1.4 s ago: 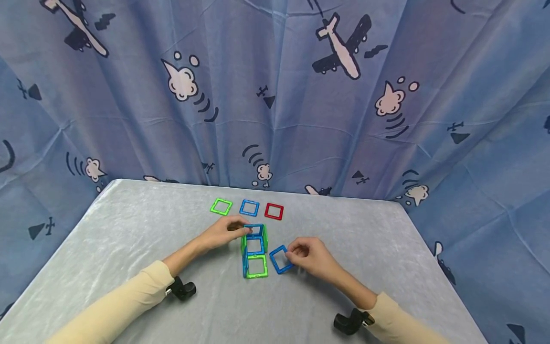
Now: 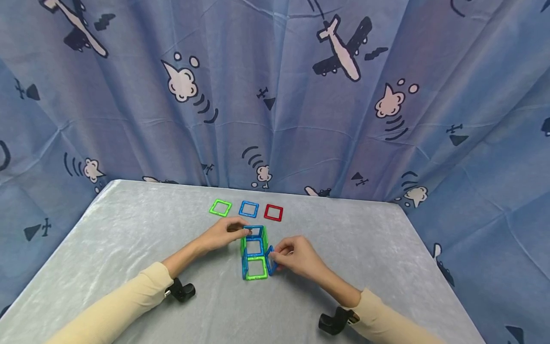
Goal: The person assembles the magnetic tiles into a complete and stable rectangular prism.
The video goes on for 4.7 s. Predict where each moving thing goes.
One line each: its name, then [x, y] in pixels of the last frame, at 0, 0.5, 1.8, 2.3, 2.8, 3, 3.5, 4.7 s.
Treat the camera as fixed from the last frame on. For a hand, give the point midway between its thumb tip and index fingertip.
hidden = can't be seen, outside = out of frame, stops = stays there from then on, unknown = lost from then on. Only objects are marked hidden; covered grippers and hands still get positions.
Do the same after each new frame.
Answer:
blue square magnetic tile: [272, 261] [269, 260] [271, 257] [273, 248] [274, 239] stops
left hand: [260, 229] [260, 229] [256, 228] [249, 231] [247, 238] [246, 241] [246, 245] [252, 240]
right hand: [280, 256] [276, 257] [281, 266] [288, 253] [291, 241] [290, 238] [290, 237] [293, 219]

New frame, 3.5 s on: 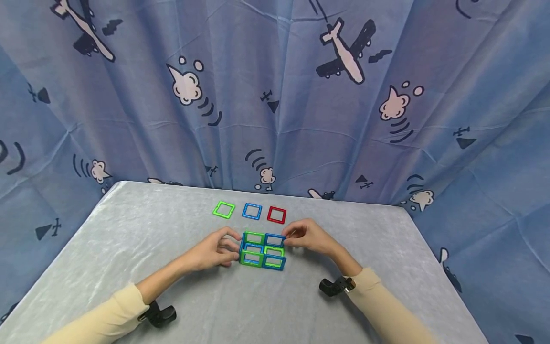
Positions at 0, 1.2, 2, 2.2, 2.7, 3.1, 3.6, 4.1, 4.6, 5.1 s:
red and green square magnetic tile: [277, 215] [277, 215] [277, 215] [277, 215] [277, 216] [282, 213] [293, 214] [298, 230] [300, 237] [301, 240]
right hand: [292, 240] [296, 222] [287, 219] [287, 220] [287, 222] [293, 219] [303, 220] [313, 226] [314, 231] [317, 236]

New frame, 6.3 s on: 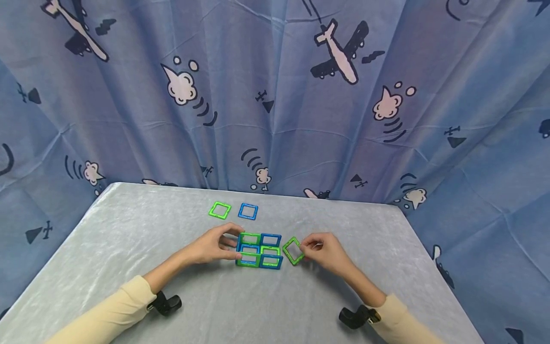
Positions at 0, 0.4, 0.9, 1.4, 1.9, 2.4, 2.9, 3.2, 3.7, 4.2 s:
left hand: [252, 243] [252, 243] [252, 243] [252, 243] [252, 243] [252, 242] [252, 243] [252, 242] [254, 241] [266, 235]
right hand: [309, 248] [309, 250] [306, 250] [302, 250] [299, 250] [294, 250] stops

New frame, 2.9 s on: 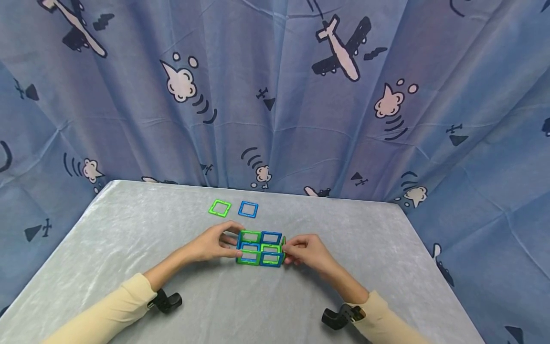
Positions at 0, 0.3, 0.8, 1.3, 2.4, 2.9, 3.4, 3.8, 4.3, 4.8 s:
left hand: [253, 241] [253, 241] [255, 240] [266, 234] [277, 235] [278, 236] [275, 234] [258, 228] [237, 215] [226, 213]

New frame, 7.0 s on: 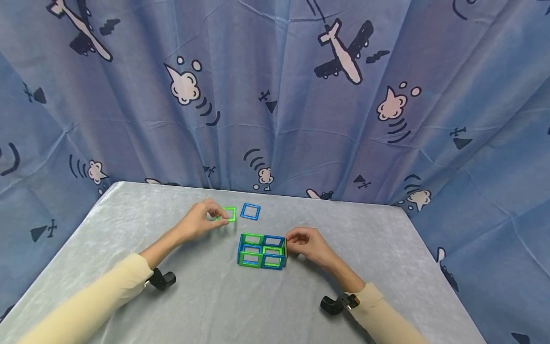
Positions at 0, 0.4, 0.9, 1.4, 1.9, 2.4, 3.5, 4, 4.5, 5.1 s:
green square magnetic tile: [226, 214] [234, 222] [247, 231] [252, 238] stops
left hand: [238, 221] [246, 229] [258, 239] [264, 247] [264, 252] [264, 251] [248, 218] [251, 218] [257, 216] [258, 218]

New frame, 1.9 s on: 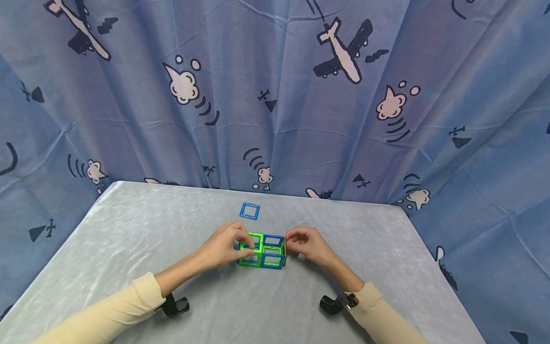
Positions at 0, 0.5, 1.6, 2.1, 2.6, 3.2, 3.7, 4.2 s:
left hand: [264, 252] [264, 250] [247, 217] [250, 218] [257, 215] stops

